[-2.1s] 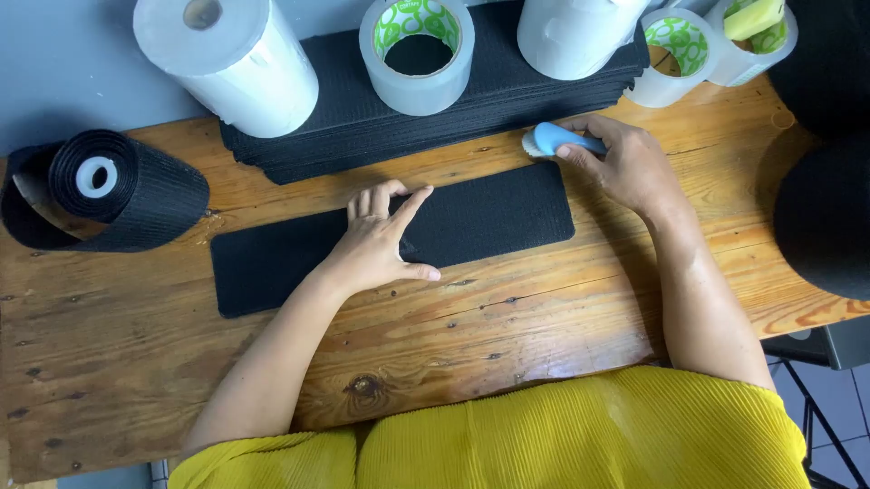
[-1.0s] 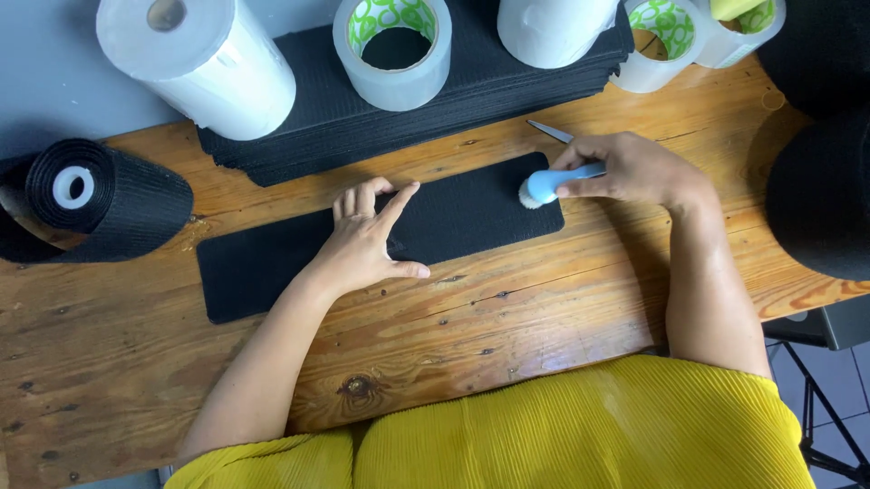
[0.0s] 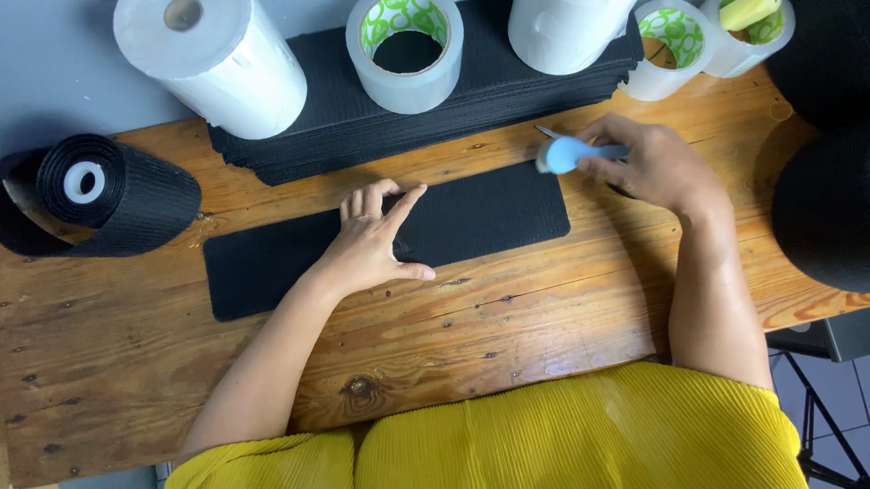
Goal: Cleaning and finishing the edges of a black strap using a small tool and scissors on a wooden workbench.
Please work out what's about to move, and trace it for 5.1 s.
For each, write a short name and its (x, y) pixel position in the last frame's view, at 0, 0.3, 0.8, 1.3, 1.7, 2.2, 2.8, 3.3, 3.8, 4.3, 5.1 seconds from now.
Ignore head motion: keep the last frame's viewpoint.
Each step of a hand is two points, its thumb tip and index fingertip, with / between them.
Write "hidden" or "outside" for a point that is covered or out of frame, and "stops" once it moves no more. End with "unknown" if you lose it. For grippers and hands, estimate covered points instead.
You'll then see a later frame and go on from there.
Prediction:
black strap with grey logo: (389, 239) (387, 238) (388, 238) (387, 240) (387, 239) (386, 241) (387, 244) (411, 241) (435, 230) stops
small light blue brush: (579, 153) (589, 132) (570, 137) (557, 153) (570, 156) (551, 158) (492, 188) (508, 179) (526, 179) (527, 178) (462, 208)
left hand: (432, 279)/(421, 187) (431, 280)/(421, 187) (431, 281)/(422, 188) (431, 280)/(422, 187) (432, 278)/(422, 187) (432, 280)/(421, 187) (432, 283)/(421, 189) (459, 278)/(447, 188) (477, 273)/(458, 174) (400, 284)/(374, 199) (403, 284)/(377, 200)
right hand: (586, 170)/(581, 144) (593, 148)/(595, 120) (579, 154)/(579, 123) (562, 169)/(556, 139) (574, 170)/(573, 151) (553, 177)/(550, 143) (494, 205)/(494, 177) (511, 192)/(508, 165) (524, 194)/(523, 168) (529, 191)/(526, 170) (468, 220)/(465, 199)

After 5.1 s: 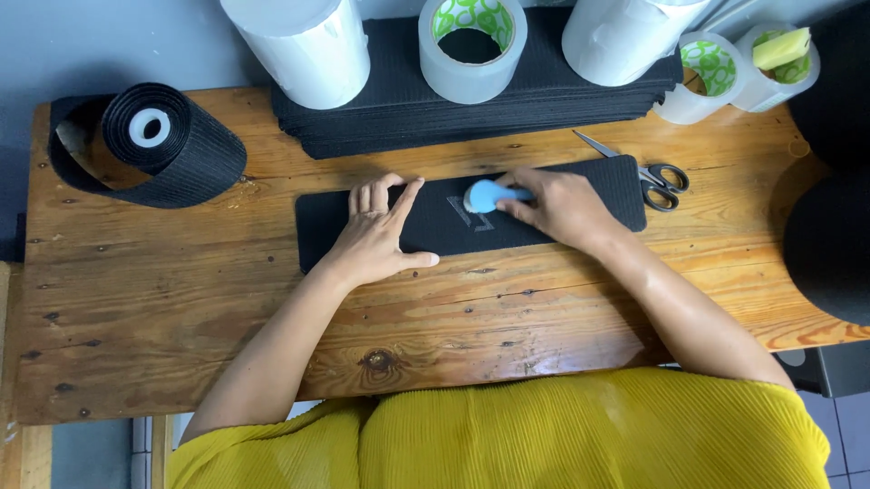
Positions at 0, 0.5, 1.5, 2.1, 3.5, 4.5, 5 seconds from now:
black strap with grey logo: (472, 213) (471, 215) (472, 212) (473, 212) (477, 212) (495, 214) (497, 214)
small light blue brush: (500, 196) (494, 150) (612, 135) (659, 132) (625, 152) (490, 179) (494, 183)
left hand: (433, 263)/(419, 180) (431, 265)/(419, 182) (432, 264)/(421, 179) (435, 259)/(423, 177) (436, 258)/(426, 175) (449, 265)/(435, 177) (402, 262)/(383, 181)
right hand: (505, 208)/(504, 187) (497, 165)/(500, 143) (614, 149)/(616, 126) (661, 141)/(660, 131) (624, 159)/(624, 149) (489, 190)/(488, 172) (493, 192)/(494, 179)

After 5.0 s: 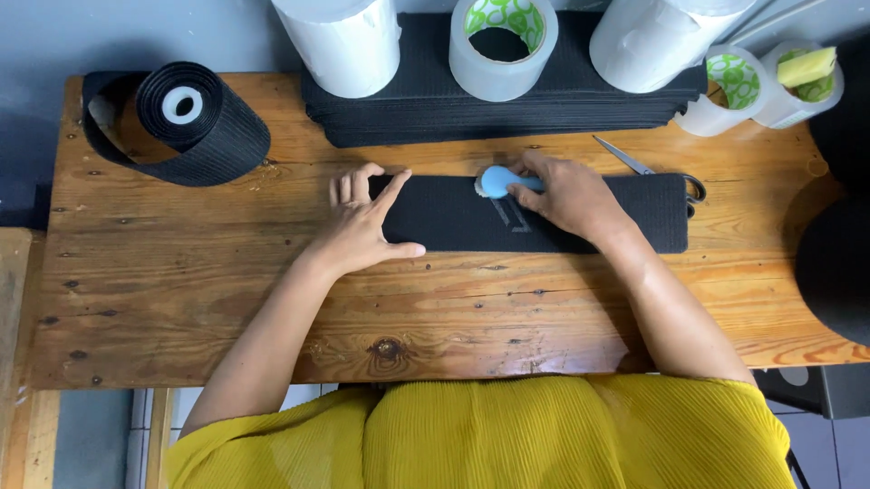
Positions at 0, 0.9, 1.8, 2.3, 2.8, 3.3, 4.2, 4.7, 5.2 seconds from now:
small light blue brush: (514, 182) (576, 133) (539, 186) (531, 200) (561, 157) (537, 214) (548, 206) (591, 138) (590, 156)
left hand: (416, 255)/(404, 174) (418, 255)/(405, 173) (499, 248)/(494, 171) (498, 248)/(494, 170) (498, 249)/(495, 171) (499, 249)/(493, 172) (499, 249)/(495, 171) (495, 252)/(493, 173) (477, 258)/(476, 177)
right hand: (513, 191)/(513, 178) (573, 146)/(582, 129) (540, 195)/(538, 176) (538, 206)/(536, 187) (566, 171)/(568, 146) (542, 220)/(530, 200) (552, 213)/(540, 191) (594, 154)/(598, 135) (596, 173)/(602, 152)

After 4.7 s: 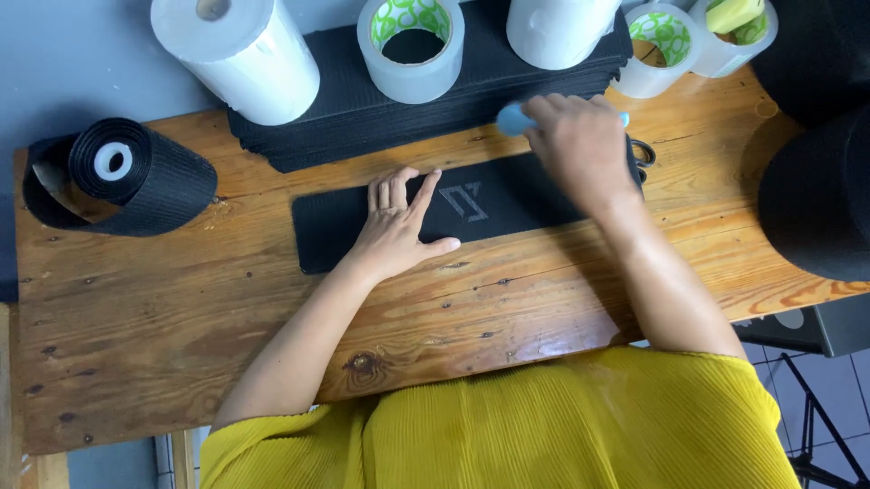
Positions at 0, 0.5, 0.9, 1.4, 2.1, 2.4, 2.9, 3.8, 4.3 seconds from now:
black strap with grey logo: (466, 202) (453, 209) (441, 212) (437, 212) (433, 212) (428, 214) (413, 221) (383, 225) (383, 224)
small light blue brush: (523, 120) (527, 137) (517, 160) (498, 175) (492, 207) (519, 169) (510, 202) (566, 123) (581, 138)
left hand: (453, 248)/(436, 171) (437, 257)/(421, 177) (426, 259)/(411, 180) (450, 249)/(436, 169) (445, 249)/(433, 171) (439, 252)/(427, 175) (425, 261)/(412, 183) (438, 254)/(417, 186) (433, 258)/(415, 179)
right hand: (529, 135)/(529, 115) (536, 153)/(538, 131) (524, 174)/(520, 155) (500, 181)/(508, 172) (492, 213)/(483, 196) (522, 181)/(515, 159) (514, 210)/(502, 193) (564, 131)/(568, 111) (586, 154)/(583, 134)

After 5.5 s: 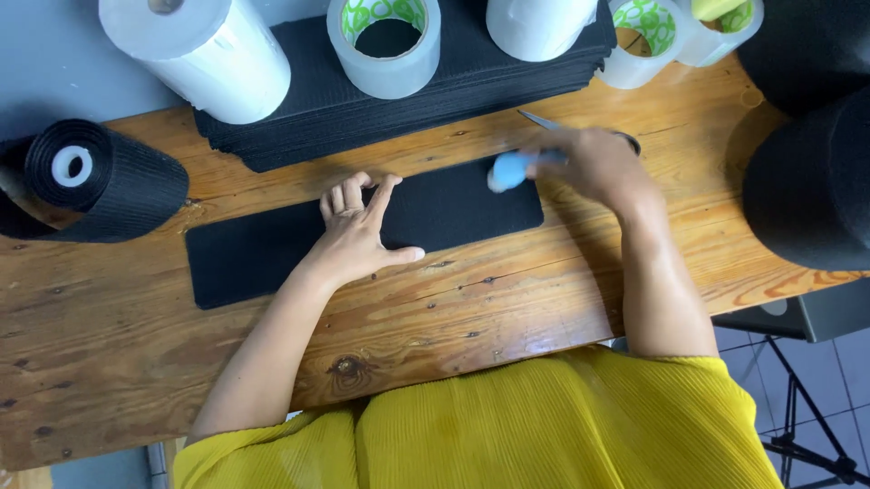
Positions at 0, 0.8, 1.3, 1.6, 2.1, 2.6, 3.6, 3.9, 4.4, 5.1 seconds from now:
black strap with grey logo: (366, 227) (366, 227) (367, 226) (362, 222) (368, 224) (367, 220) (420, 207) (436, 212) (439, 208) (467, 192)
small light blue brush: (525, 164) (520, 136) (549, 126) (570, 147) (606, 181) stops
left hand: (421, 254)/(397, 183) (418, 258)/(397, 178) (416, 257)/(396, 179) (413, 253)/(394, 175) (439, 249)/(422, 181) (440, 248)/(421, 180) (462, 256)/(445, 169) (337, 289)/(307, 194) (328, 291)/(302, 203) (347, 295)/(305, 181)
right hand: (530, 173)/(524, 152) (532, 144)/(530, 123) (560, 132)/(562, 113) (579, 119)/(554, 94) (538, 146)/(518, 138) (520, 148)/(508, 140) (502, 183)/(500, 143) (518, 183)/(513, 142) (524, 182)/(522, 141) (489, 194)/(481, 140)

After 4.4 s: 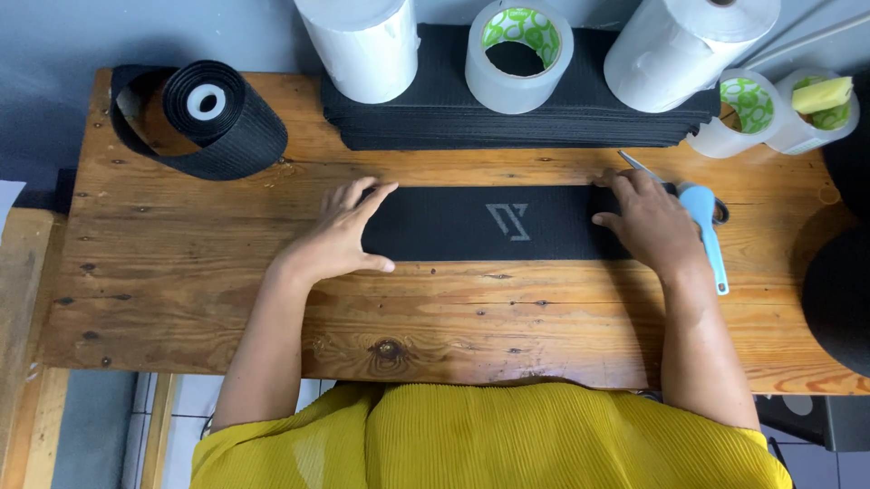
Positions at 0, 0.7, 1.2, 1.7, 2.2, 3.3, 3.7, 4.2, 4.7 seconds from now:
black strap with grey logo: (513, 223) (551, 214) (549, 214) (548, 215) (550, 214) (551, 213) (551, 212) (550, 211) (495, 213)
left hand: (393, 273)/(391, 186) (413, 280)/(406, 166) (392, 270)/(391, 167) (384, 264)/(390, 172) (381, 208)/(370, 180) (382, 202)/(378, 179) (383, 201)/(379, 181) (381, 196)/(381, 177) (334, 181)/(337, 160)
right hand: (596, 219)/(602, 181) (567, 221)/(571, 170) (533, 258)/(528, 192) (538, 257)/(530, 201) (537, 256)/(530, 194) (536, 255)/(527, 196) (535, 255)/(528, 196) (534, 256)/(528, 196) (556, 226)/(554, 173)

